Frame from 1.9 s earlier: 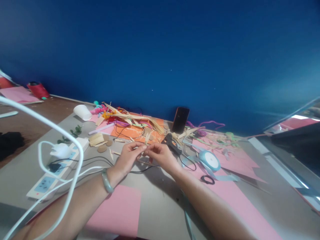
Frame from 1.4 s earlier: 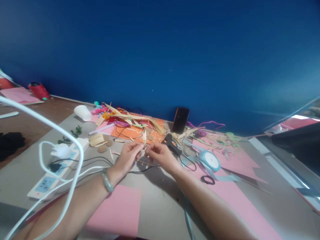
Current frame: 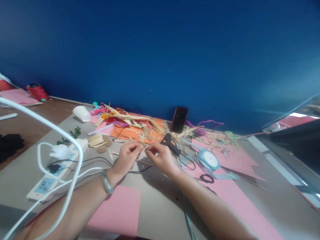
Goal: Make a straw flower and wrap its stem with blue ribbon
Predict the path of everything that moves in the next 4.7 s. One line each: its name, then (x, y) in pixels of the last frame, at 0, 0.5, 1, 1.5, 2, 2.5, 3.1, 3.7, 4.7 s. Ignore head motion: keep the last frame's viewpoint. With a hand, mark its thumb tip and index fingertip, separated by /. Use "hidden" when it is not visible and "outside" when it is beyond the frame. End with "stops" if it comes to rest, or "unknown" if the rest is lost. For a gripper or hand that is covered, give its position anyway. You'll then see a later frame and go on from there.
right hand: (148, 151)/(147, 154) (146, 151)/(148, 157) (145, 152)/(146, 157) (150, 145)/(151, 149) (151, 146)/(153, 152) (151, 146)/(154, 153) (146, 151)/(146, 150) (145, 153)/(144, 157) (146, 154)/(148, 158)

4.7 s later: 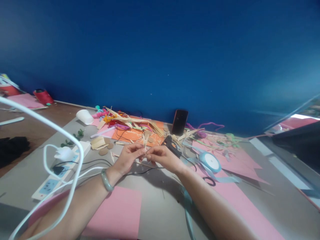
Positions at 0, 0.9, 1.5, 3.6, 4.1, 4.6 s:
straw flower: (145, 144) (144, 145) (144, 144) (160, 181) (159, 179) (151, 149)
left hand: (146, 150)/(144, 154) (147, 153)/(144, 155) (147, 152)/(144, 155) (151, 190)/(154, 185) (153, 189)/(154, 184) (151, 157)/(150, 159)
right hand: (147, 155)/(148, 160) (146, 156)/(149, 160) (146, 155)/(148, 159) (133, 145)/(134, 145) (138, 143)/(138, 144) (148, 141)/(149, 142)

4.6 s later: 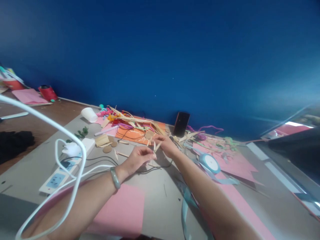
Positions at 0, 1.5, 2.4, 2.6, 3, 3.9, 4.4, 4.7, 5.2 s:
straw flower: (155, 148) (150, 141) stops
left hand: (156, 156)/(154, 158) (150, 146)/(148, 149) (152, 148)/(150, 150) stops
right hand: (152, 140)/(153, 142) (151, 146)/(152, 146) (152, 142)/(154, 148) (152, 143)/(153, 149) (152, 144)/(154, 149) stops

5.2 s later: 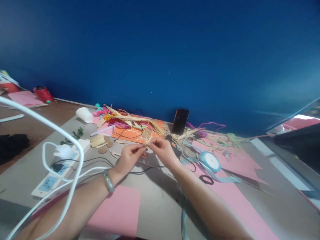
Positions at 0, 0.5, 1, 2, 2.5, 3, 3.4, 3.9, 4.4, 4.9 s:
straw flower: (147, 141) (146, 141) (145, 141) (145, 141) (145, 141) (144, 140) (142, 138) (138, 135) stops
black hot glue gun: (171, 141) (171, 141) (171, 141) (171, 141) (171, 141) (171, 141) (169, 141) (168, 142) (162, 137) (154, 140)
left hand: (146, 149)/(147, 150) (147, 149)/(146, 150) (147, 149)/(146, 151) (147, 149)/(146, 151) (146, 148)/(145, 152) (146, 148)/(145, 151) (143, 145)/(144, 148) (139, 141)/(141, 144) stops
right hand: (148, 143)/(150, 147) (147, 143)/(149, 148) (146, 143)/(148, 149) (146, 144)/(147, 148) (146, 144)/(147, 147) (146, 145)/(147, 148) (168, 143)/(170, 143) (172, 146)/(174, 141) (162, 144)/(165, 149) (155, 146)/(160, 154)

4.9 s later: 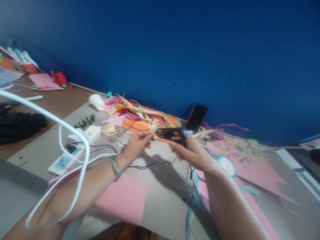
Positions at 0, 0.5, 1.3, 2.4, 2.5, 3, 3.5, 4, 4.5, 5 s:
straw flower: (154, 129) (153, 129) (154, 129) (154, 130) (154, 130) (154, 130) (154, 130) (154, 131) (160, 136) (162, 136)
black hot glue gun: (173, 135) (171, 136) (170, 137) (170, 138) (170, 138) (170, 137) (173, 136) (174, 141) (186, 134) hidden
left hand: (155, 135)/(154, 138) (155, 135)/(154, 138) (155, 136)/(154, 139) (154, 137)/(154, 141) (154, 138)/(154, 140) (154, 138)/(154, 141) (153, 138)/(154, 141) (153, 136)/(154, 140) (159, 143)/(159, 147) (160, 143)/(160, 146)
right hand: (169, 142)/(174, 151) (168, 142)/(172, 150) (168, 143)/(177, 153) (169, 143)/(171, 148) (169, 144)/(170, 147) (169, 143)/(172, 148) (170, 141)/(174, 147) (180, 149)/(179, 143) (162, 140)/(160, 142) (165, 137)/(169, 144)

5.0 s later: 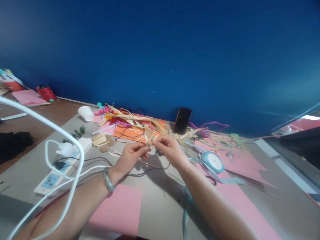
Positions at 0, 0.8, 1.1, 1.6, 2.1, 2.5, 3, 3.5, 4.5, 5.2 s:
left hand: (149, 147)/(150, 151) (149, 148)/(147, 143) (151, 150)/(147, 148) (151, 151)/(149, 151) (151, 152)/(150, 153) (151, 153)/(151, 155) (151, 151)/(150, 154) (150, 151)/(150, 154) (149, 149)/(148, 153) (148, 147)/(146, 150)
right hand: (152, 141)/(157, 148) (152, 141)/(155, 148) (151, 143)/(155, 149) (152, 145)/(155, 150) (152, 145)/(155, 150) (152, 145)/(155, 151) (152, 145)/(153, 150) (152, 145)/(153, 152) (150, 148)/(149, 147) (149, 149)/(150, 147)

